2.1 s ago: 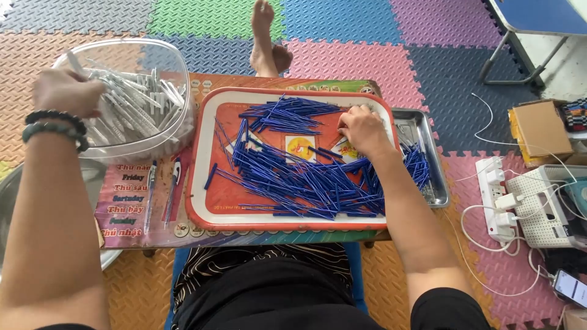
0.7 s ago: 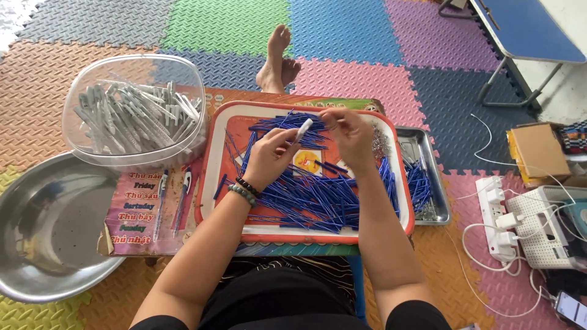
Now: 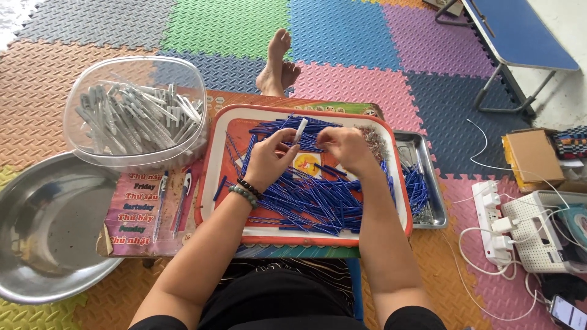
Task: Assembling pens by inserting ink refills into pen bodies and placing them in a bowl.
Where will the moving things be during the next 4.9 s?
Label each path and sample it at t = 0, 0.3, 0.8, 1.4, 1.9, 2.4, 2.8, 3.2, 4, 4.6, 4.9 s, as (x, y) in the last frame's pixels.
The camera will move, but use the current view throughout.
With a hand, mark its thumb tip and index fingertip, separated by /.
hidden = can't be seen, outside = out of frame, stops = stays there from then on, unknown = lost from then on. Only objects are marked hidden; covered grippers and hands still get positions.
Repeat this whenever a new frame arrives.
clear pen body with white clip: (297, 137) (296, 136) (298, 139) (304, 146) (307, 147) (307, 147) (293, 142) (292, 143) (306, 154) stops
thin blue ink refill: hidden (310, 145) (336, 118) (338, 121) (340, 120) (329, 125) hidden hidden hidden hidden hidden
short blue pen plunger: (336, 171) (336, 171) (336, 171) (336, 171) (336, 171) (336, 171) (336, 171) (319, 158) (323, 121) (320, 129) (318, 128)
left hand: (297, 148)/(296, 130) (296, 148)/(294, 130) (299, 151)/(300, 133) (304, 156)/(306, 140) (304, 158)/(307, 140) (305, 160)/(307, 141) (295, 147)/(294, 127) (291, 141)/(291, 128) (304, 160)/(306, 144) stops
right hand: (320, 147)/(318, 144) (301, 147)/(305, 142) (353, 107)/(365, 103) (354, 108)/(361, 101) (358, 107)/(367, 100) (342, 110)/(347, 103) (324, 156)/(326, 153) (315, 158)/(315, 153) (329, 118)/(333, 107) (322, 124)/(326, 118) (321, 122)/(322, 121)

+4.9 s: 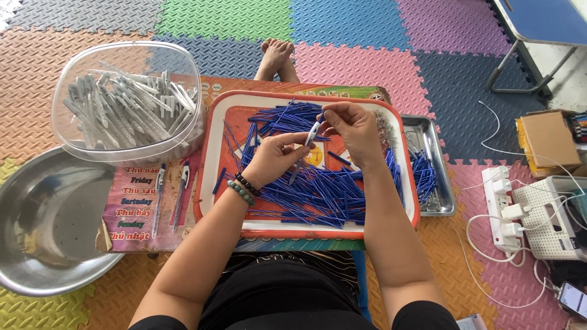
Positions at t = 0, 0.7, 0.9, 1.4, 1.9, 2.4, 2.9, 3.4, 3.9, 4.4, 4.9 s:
clear pen body with white clip: (306, 147) (305, 145) (306, 145) (307, 146) (307, 148) (307, 148) (301, 134) (260, 131) (190, 174) (196, 190) (196, 190)
left hand: (306, 151)/(309, 133) (305, 149)/(310, 132) (305, 150)/(310, 133) (305, 151)/(310, 134) (306, 153)/(312, 136) (305, 152)/(312, 135) (301, 144)/(303, 128) (260, 143)/(263, 124) (190, 181)/(185, 169) (244, 160)/(247, 154) (175, 93)/(177, 87)
right hand: (325, 111)/(325, 109) (320, 116)/(324, 120) (321, 117)/(325, 121) (323, 118)/(325, 121) (322, 119)/(330, 126) (322, 118)/(331, 127) (353, 129)/(355, 128) (358, 147)/(359, 147) (355, 134)/(357, 136) stops

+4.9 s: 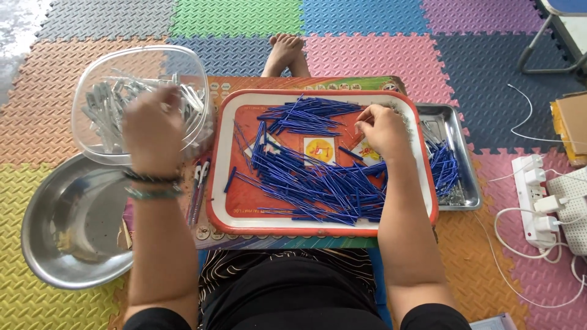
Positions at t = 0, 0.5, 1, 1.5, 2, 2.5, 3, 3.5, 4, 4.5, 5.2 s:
clear pen body with white clip: hidden hidden (152, 87) (300, 104) (316, 124) (313, 125) (298, 115) (284, 114) (297, 124) (311, 135) (314, 135)
thin blue ink refill: hidden hidden hidden hidden hidden hidden hidden hidden (325, 110) (351, 89) (343, 94)
left hand: (174, 96)/(177, 91) (164, 98)/(177, 95) (165, 124)/(149, 105) (302, 109)/(301, 102) (310, 132)/(316, 117) (308, 132)/(314, 118) (297, 118)/(297, 103) (280, 111)/(281, 100) (295, 120)/(296, 109) (310, 139)/(314, 125) (309, 143)/(314, 126)
right hand: (361, 128)/(359, 125) (360, 121)/(359, 120) (360, 125)/(359, 123) (341, 111)/(345, 107) (337, 107)/(345, 102) (329, 114)/(333, 110) (326, 130)/(326, 128) (315, 135)/(317, 134) (324, 109)/(335, 91) (348, 95)/(383, 64) (343, 100)/(362, 73)

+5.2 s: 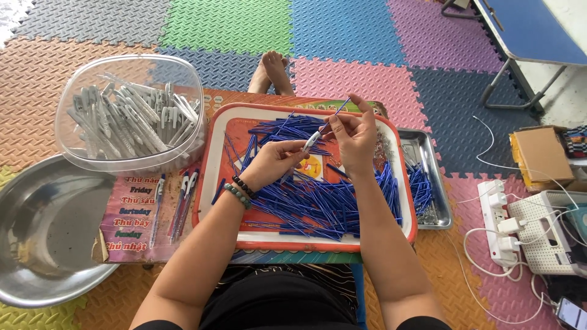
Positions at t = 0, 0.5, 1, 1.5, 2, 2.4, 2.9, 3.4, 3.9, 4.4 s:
clear pen body with white clip: (305, 148) (301, 145) (290, 142) (303, 152) (305, 152) (306, 151) (305, 147) (306, 145) stops
thin blue ink refill: (336, 113) (314, 124) hidden hidden hidden hidden hidden hidden hidden hidden
short blue pen plunger: (337, 171) (337, 171) (332, 168) (330, 128) (331, 124) (330, 125) (327, 129) (325, 128) hidden hidden
left hand: (301, 156)/(306, 141) (298, 152)/(303, 136) (292, 139)/(292, 123) (304, 154)/(307, 140) (306, 159)/(310, 143) (305, 157)/(307, 142) (301, 154)/(307, 139) (301, 156)/(307, 137) stops
right hand: (336, 118)/(354, 95) (318, 124)/(315, 124) (332, 173)/(332, 168) (330, 126)/(335, 112) (337, 121)/(342, 109) (333, 122)/(338, 114) (331, 125)/(334, 119) (330, 124)/(331, 122) (327, 125)/(323, 125) (325, 122)/(323, 124)

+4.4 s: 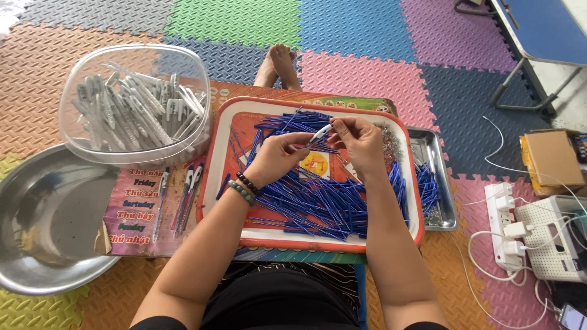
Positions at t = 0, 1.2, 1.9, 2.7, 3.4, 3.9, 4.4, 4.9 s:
clear pen body with white clip: (310, 142) (181, 190) stops
clear pen body with white clip: hidden hidden hidden hidden (231, 91) (317, 136) (316, 138) (306, 131)
left hand: (304, 153)/(311, 135) (166, 119)/(182, 113) (154, 114)/(133, 109) (148, 103)/(116, 96) (249, 98)/(254, 79) (310, 144)/(316, 130) (310, 146)/(315, 131) (305, 140)/(307, 126)
right hand: (335, 121)/(332, 123) (363, 131)/(364, 132) (355, 156)/(358, 156) (352, 147)/(353, 145) (347, 142)/(342, 138) (334, 123)/(341, 116) (332, 125)/(338, 119) (327, 128)/(326, 125)

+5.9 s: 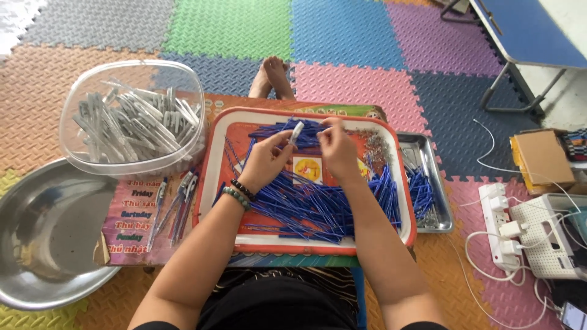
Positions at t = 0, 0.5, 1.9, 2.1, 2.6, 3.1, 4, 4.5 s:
clear pen body with white clip: (293, 139) (305, 151) (301, 147) (301, 147) (304, 152) (306, 153) (308, 159) (309, 160)
thin blue ink refill: (319, 131) (349, 121) hidden hidden hidden hidden hidden hidden
short blue pen plunger: hidden hidden hidden (330, 161) (334, 128) (330, 129) (327, 137) (325, 136)
left hand: (290, 148)/(293, 131) (300, 159)/(307, 141) (297, 154)/(303, 135) (297, 154)/(302, 136) (299, 160)/(306, 141) (300, 161)/(308, 142) (306, 165)/(314, 149) (306, 167)/(313, 150)
right hand: (318, 136)/(323, 126) (356, 119)/(379, 99) (338, 174)/(339, 172) (326, 157)/(326, 155) (339, 125)/(344, 113) (334, 127)/(338, 116) (330, 130)/(335, 123) (326, 133)/(329, 128)

